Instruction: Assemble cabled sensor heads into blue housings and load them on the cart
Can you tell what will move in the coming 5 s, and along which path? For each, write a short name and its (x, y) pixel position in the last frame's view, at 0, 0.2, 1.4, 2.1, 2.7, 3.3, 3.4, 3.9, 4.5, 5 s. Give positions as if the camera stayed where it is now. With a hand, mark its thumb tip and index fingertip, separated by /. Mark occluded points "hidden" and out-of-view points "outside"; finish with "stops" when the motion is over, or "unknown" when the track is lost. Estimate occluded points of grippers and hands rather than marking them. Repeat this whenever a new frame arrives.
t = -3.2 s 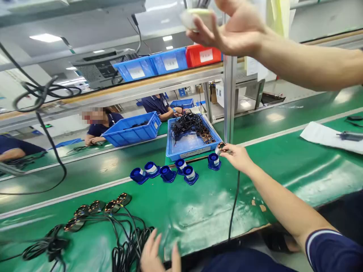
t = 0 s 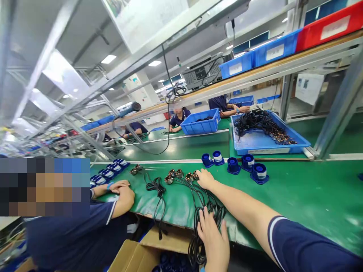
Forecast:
blue plastic housing: (259, 174) (259, 174) (254, 170) (258, 173) (332, 178) (343, 177) stops
blue plastic housing: (248, 162) (248, 162) (248, 162) (248, 162) (248, 162) (248, 162) (248, 162) (248, 162) (248, 162) (258, 167)
sensor head with black cable: (196, 176) (197, 177) (256, 162) (259, 170) (332, 174) (339, 173) (340, 172) (346, 172) stops
sensor head with black cable: (189, 178) (189, 178) (189, 178) (189, 178) (189, 178) (188, 177) (188, 178) (214, 171) (352, 139) (286, 181)
left hand: (217, 222)/(212, 212) (209, 209)/(206, 207) (264, 175)/(250, 163) outside/(288, 270) outside (226, 259)/(216, 246) (228, 255)/(219, 247) (234, 250)/(226, 244) (259, 184)/(253, 182) (268, 174)/(263, 166)
right hand: (198, 181)/(196, 175) (199, 183)/(199, 176) (257, 168)/(257, 167) (258, 176)/(260, 168) (320, 181)/(337, 176) (188, 177)/(189, 177) (184, 181)/(188, 179) (213, 175)/(214, 175) (362, 147)/outside (280, 181)/(284, 183)

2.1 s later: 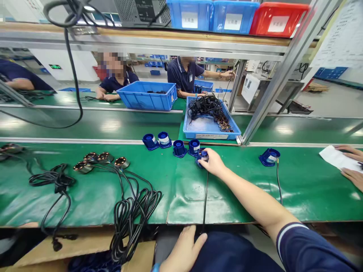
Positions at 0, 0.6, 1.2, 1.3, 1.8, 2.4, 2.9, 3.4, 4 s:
blue plastic housing: (202, 157) (248, 160) (254, 159) stops
blue plastic housing: (194, 147) (194, 147) (194, 147) (194, 147) (194, 147) (194, 147) (203, 152) (205, 165) (204, 170)
sensor head with black cable: (203, 154) (248, 158) (252, 157) (253, 157) (256, 156) stops
sensor head with black cable: (121, 162) (121, 162) (117, 163) (119, 164) (157, 155) (273, 131) (221, 163) (208, 161) (204, 166)
left hand: (207, 238)/(207, 233) (274, 255)/(275, 247) (153, 245)/(146, 234) (156, 239)/(151, 232) (164, 233)/(158, 228) (198, 168)/(194, 166) (209, 158)/(207, 151) (213, 172)/(204, 157) (204, 194)/(202, 193)
right hand: (200, 160)/(203, 152) (241, 163)/(251, 159) (116, 163)/(121, 163) (110, 167)/(119, 165) (153, 160)/(154, 160) (272, 139)/(273, 139) (216, 164)/(219, 165) (205, 167)/(208, 157) (201, 174)/(205, 162)

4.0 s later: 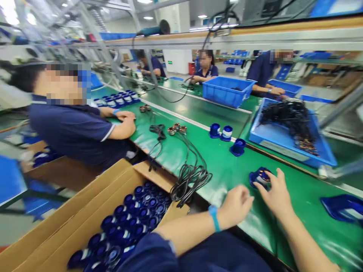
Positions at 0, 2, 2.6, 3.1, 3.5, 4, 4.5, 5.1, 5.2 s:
blue plastic housing: (259, 179) (309, 193) (314, 195) (318, 196) stops
sensor head with black cable: (263, 176) hidden hidden (323, 194) stops
sensor head with black cable: (183, 130) (183, 130) (183, 130) (194, 143) (220, 162) (222, 163) (221, 162) (214, 162) (212, 161)
sensor head with black cable: (172, 131) (172, 131) (172, 131) (172, 131) (188, 148) stops
left hand: (254, 202)/(251, 200) (214, 227)/(209, 216) (201, 237)/(198, 239) (206, 178)/(204, 171) (220, 199)/(219, 187) (260, 222)/(254, 214) (247, 204)/(242, 207) (206, 217)/(200, 212) (205, 204)/(199, 197)
right hand: (255, 182)/(263, 172) (301, 185)/(312, 181) (198, 191)/(197, 175) (223, 215)/(228, 200) (270, 237)/(278, 226) (266, 234)/(274, 221) (262, 217)/(266, 200) (219, 172)/(220, 164) (218, 169)/(219, 165)

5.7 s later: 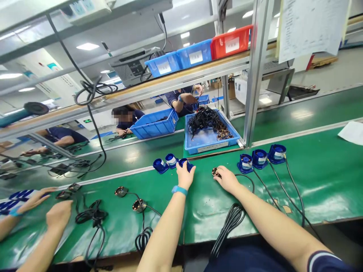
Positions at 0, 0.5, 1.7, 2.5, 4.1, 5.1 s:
blue plastic housing: (184, 165) (208, 179) (205, 181) (209, 180) (224, 170) (227, 171)
sensor head with black cable: (216, 173) (214, 170) (205, 174) (209, 177) (223, 167) (226, 167)
sensor head with black cable: (139, 205) (139, 205) (139, 205) (139, 205) (139, 205) (205, 191)
left hand: (195, 168)/(188, 162) (215, 184)/(200, 171) (212, 184)/(203, 173) (222, 221)/(214, 208) (246, 250)/(242, 229) (205, 220)/(210, 220)
right hand: (215, 178)/(215, 176) (210, 175)/(213, 163) (205, 179)/(205, 169) (207, 188)/(206, 176) (221, 173)/(224, 163) (200, 200)/(198, 192)

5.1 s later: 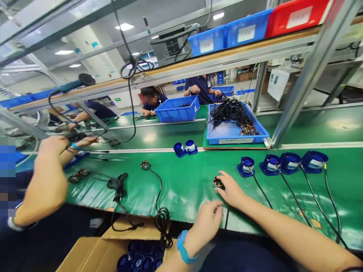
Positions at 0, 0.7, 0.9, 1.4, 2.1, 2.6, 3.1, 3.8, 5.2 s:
blue plastic housing: (191, 147) (199, 156) (204, 171) (215, 182) (219, 181) (219, 184) (218, 183) (224, 179) (237, 174)
sensor head with black cable: (219, 182) (213, 180) (219, 175) (216, 176) (219, 177) (220, 181) (220, 180) (224, 176) (237, 170)
sensor head with black cable: (145, 165) (145, 165) (145, 165) (145, 165) (145, 165) (145, 165) (145, 165) (145, 165) (198, 170)
left hand: (222, 208)/(226, 209) (202, 155)/(200, 156) (212, 170)/(201, 159) (220, 182)/(215, 171) (218, 186)/(215, 173) (234, 238)/(232, 235) (231, 242)/(234, 255) (244, 242)/(250, 258) (201, 177)/(202, 170)
right hand: (216, 189)/(214, 180) (215, 186)/(217, 183) (220, 179)/(221, 178) (216, 180)/(214, 173) (216, 187)/(216, 174) (214, 189)/(216, 180) (216, 194)/(219, 180) (220, 185)/(222, 176) (213, 179)/(213, 171)

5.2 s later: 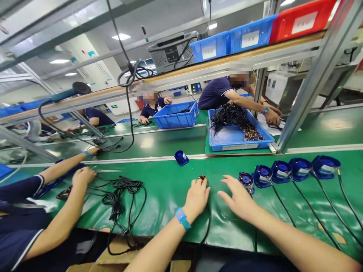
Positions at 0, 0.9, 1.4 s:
blue plastic housing: (181, 158) (196, 187) (202, 198)
sensor head with black cable: (202, 180) (218, 184) (202, 189)
left hand: (207, 189)/(207, 180) (203, 187)/(188, 175) (207, 196)/(200, 185)
right hand: (221, 192)/(220, 182) (214, 189)/(216, 177) (200, 197)/(198, 187)

